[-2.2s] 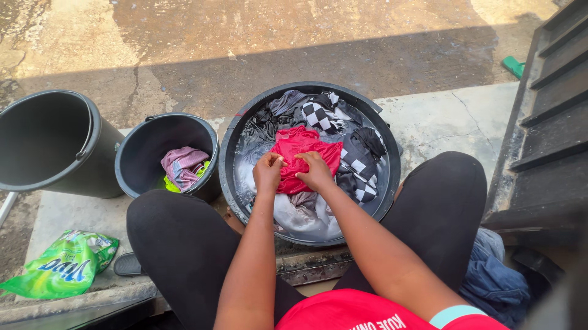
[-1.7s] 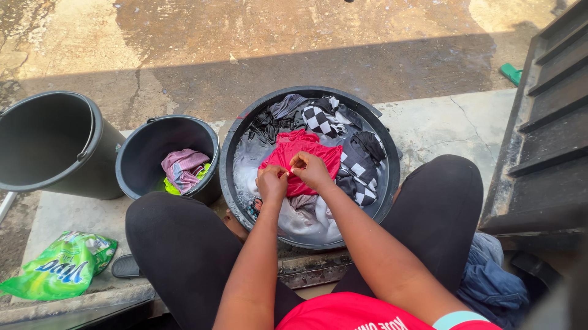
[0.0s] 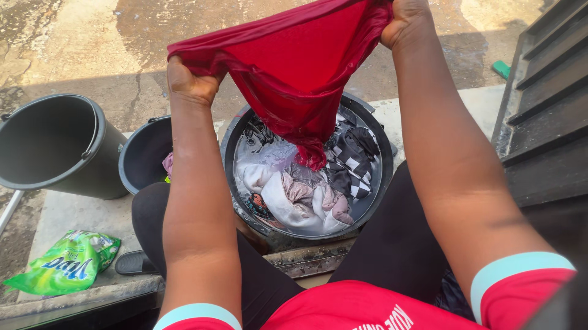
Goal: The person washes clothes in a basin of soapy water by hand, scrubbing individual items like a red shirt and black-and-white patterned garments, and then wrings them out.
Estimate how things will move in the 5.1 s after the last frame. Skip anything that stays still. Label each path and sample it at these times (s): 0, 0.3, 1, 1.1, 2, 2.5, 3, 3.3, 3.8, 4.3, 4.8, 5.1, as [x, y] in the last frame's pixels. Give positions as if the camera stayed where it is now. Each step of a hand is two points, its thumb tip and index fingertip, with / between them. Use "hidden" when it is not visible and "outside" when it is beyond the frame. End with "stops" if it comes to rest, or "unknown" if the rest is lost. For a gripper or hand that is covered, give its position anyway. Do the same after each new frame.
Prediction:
red shirt: [292, 69] [286, 55] [291, 144] [292, 143] [298, 148] [294, 148] [305, 168] [293, 166] [293, 143] [303, 165] [291, 116] [279, 120]
left hand: [181, 48]/[199, 35] [155, 24]/[188, 9] [289, 174]/[274, 154] [287, 172]/[275, 153] [278, 150]/[274, 153] [295, 149]/[302, 148] [294, 144]/[299, 150] [276, 142]/[283, 149] [253, 128]/[259, 130] [282, 180]/[277, 167] [255, 103]/[270, 95] [228, 112]/[238, 104]

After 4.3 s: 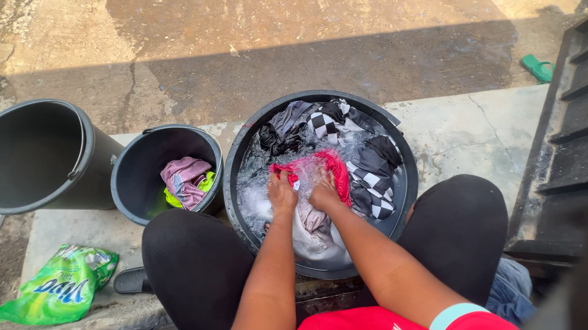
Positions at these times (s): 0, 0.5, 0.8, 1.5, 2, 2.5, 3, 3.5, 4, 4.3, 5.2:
red shirt: [312, 171] [303, 127] [289, 132] [313, 156] [335, 158] [332, 149] [330, 166] [342, 168] [344, 163] [325, 172] [316, 174]
left hand: [290, 187]/[284, 173] [264, 122]/[281, 110] [232, 131]/[243, 119] [286, 159]/[302, 148] [312, 164]/[320, 153] [356, 187]/[312, 150] [327, 173]/[337, 162] [317, 172]/[351, 151] [356, 172]/[350, 157] [346, 175]/[320, 161] [337, 179]/[310, 167]
right hand: [309, 196]/[309, 174] [311, 147]/[318, 136] [331, 136]/[333, 125] [340, 157]/[334, 127] [356, 134]/[328, 130] [324, 143]/[335, 125] [332, 128]/[319, 118] [407, 128]/[369, 131] [324, 149]/[332, 144] [310, 162]/[311, 155] [304, 159]/[311, 155]

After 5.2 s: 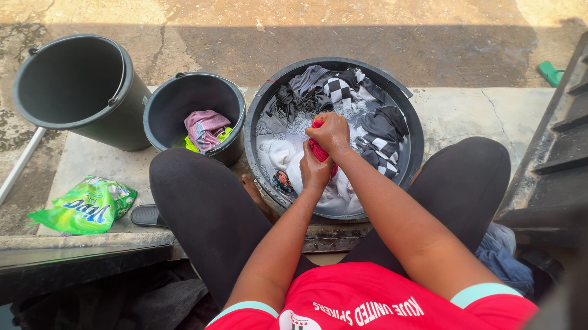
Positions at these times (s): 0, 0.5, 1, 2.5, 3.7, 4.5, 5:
red shirt: [319, 148] [334, 139] [341, 145] [218, 121] [188, 150] stops
black drawstring shorts: [294, 102] [294, 102] [294, 102] [294, 102] [308, 110] [329, 131] [335, 130]
left hand: [338, 150]/[314, 139] [333, 142]/[345, 142] [341, 150]/[347, 140] [236, 121]/[226, 130] [325, 146]/[325, 140] [306, 131]/[305, 121] [304, 152]/[305, 134]
right hand: [309, 129]/[316, 128] [369, 94]/[329, 83] [332, 119]/[327, 110] [318, 127]/[319, 119] [330, 145]/[331, 144] [331, 143]/[331, 130] [346, 125]/[344, 115]

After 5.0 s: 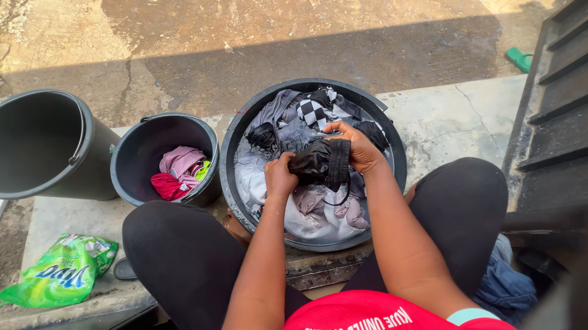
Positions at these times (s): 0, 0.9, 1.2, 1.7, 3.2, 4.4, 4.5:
black drawstring shorts: [317, 162] [304, 165] [305, 161] [306, 151] [295, 153] [304, 152] [300, 158]
left hand: [292, 170]/[290, 151] [299, 188]/[284, 183] [299, 177]/[287, 177] [284, 143]/[293, 150] [301, 174]/[285, 155] [289, 145]/[298, 142] [285, 146]/[294, 145]
right hand: [331, 142]/[328, 130] [308, 173]/[323, 160] [310, 167]/[322, 165] [303, 146]/[306, 139] [306, 169]/[309, 153] [299, 138]/[305, 129] [293, 148]/[296, 135]

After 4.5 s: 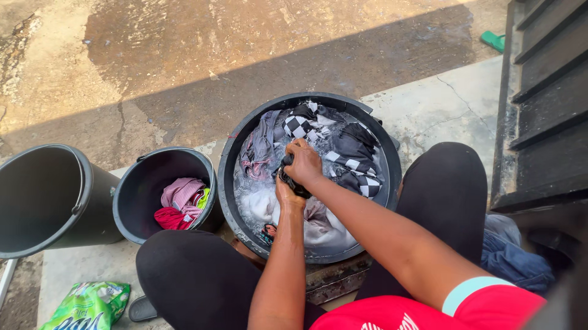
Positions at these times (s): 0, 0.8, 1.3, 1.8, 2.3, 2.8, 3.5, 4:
black drawstring shorts: [292, 177] [284, 164] [296, 176] [298, 187] [297, 216] [293, 168] [294, 186] [277, 148]
left hand: [279, 168]/[287, 165] [293, 178]/[276, 176] [300, 183]/[288, 183] [284, 168]/[291, 171] [276, 167]/[288, 177] [271, 152]/[269, 156] [289, 176]/[282, 178] [229, 145]/[237, 138]
right hand: [284, 169]/[286, 156] [295, 169]/[300, 157] [313, 178]/[307, 166] [288, 177]/[303, 173] [278, 203]/[282, 195] [299, 158]/[294, 140] [303, 205]/[303, 180] [300, 150]/[300, 137]

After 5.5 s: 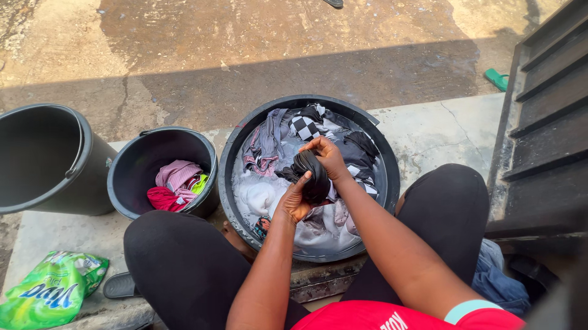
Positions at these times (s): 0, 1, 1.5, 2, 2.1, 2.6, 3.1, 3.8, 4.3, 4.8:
black drawstring shorts: [310, 176] [319, 179] [305, 170] [316, 181] [320, 177] [329, 175] [294, 159] [309, 151] [303, 124] [218, 123]
left hand: [308, 175]/[318, 174] [327, 190]/[326, 178] [327, 187]/[304, 175] [316, 184]/[328, 173] [315, 183]/[331, 168] [350, 189]/[340, 172] [318, 168]/[303, 158] [329, 172]/[292, 148] [298, 128]/[295, 118] [214, 120]/[205, 116]
right hand: [307, 156]/[309, 147] [315, 164]/[311, 159] [296, 166]/[301, 151] [329, 148]/[310, 150] [349, 140]/[317, 140] [316, 177]/[319, 162] [278, 161]/[288, 152] [310, 132]/[310, 128] [342, 123]/[334, 111] [313, 138]/[308, 127]

